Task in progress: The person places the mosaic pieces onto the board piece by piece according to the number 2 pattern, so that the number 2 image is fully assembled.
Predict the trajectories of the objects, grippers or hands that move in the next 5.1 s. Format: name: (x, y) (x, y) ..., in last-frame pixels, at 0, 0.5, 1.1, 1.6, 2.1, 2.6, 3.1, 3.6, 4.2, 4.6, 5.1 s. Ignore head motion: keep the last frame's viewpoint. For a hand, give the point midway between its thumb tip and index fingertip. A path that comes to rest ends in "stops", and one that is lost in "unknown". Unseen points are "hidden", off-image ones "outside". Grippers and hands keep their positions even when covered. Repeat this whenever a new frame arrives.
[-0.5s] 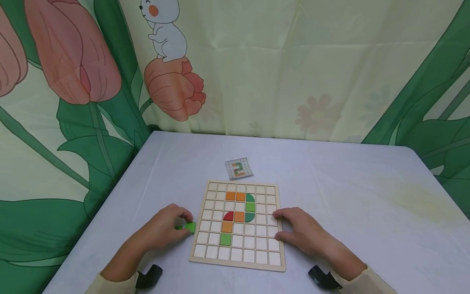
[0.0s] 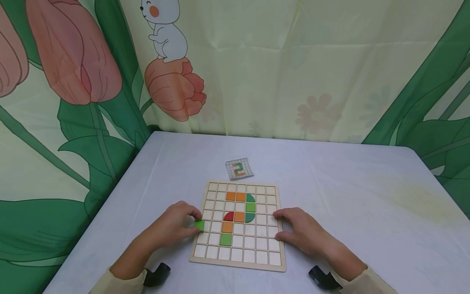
green square mosaic tile: (199, 225) (213, 228) (221, 231) (229, 235) (234, 239) (237, 239) stops
left hand: (201, 227) (216, 231) (226, 233) (234, 237) (239, 241) (242, 242) (242, 243) (240, 244) (219, 229) (194, 224) (185, 231)

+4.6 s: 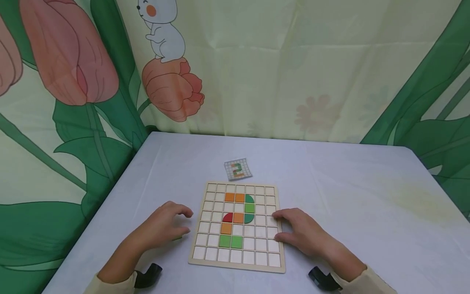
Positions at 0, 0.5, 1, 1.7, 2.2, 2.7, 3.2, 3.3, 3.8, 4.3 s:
green square mosaic tile: (178, 236) (178, 236) (176, 233) (192, 228) (213, 228) (227, 230) (238, 237) (241, 239) (249, 243) (249, 244)
left hand: (192, 225) (184, 233) (179, 236) (194, 230) (215, 229) (230, 232) (241, 240) (244, 241) (253, 245) (252, 246)

